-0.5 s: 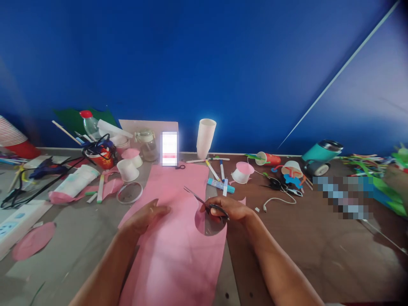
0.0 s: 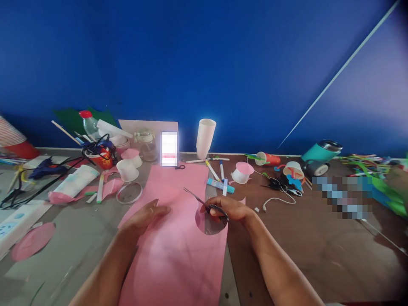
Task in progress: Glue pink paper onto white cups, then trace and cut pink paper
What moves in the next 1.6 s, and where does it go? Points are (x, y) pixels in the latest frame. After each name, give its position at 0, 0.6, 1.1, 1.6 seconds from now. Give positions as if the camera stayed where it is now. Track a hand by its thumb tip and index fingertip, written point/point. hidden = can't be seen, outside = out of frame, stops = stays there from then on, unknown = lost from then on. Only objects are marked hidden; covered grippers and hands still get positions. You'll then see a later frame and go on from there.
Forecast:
black-handled scissors: (208, 206) (208, 206) (212, 190) (213, 188)
large pink paper sheet: (177, 248) (177, 249) (182, 246) (184, 231)
right hand: (209, 213)/(201, 215) (209, 213)/(202, 215) (215, 193)/(204, 194) (208, 196)/(202, 190)

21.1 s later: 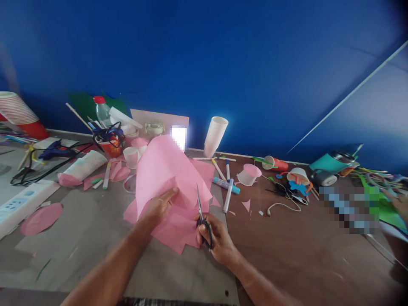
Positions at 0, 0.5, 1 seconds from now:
left hand: (172, 198)/(177, 189) (174, 189)/(176, 185) (174, 184)/(178, 186)
right hand: (201, 224)/(193, 222) (197, 230)/(191, 226) (196, 232)/(190, 229)

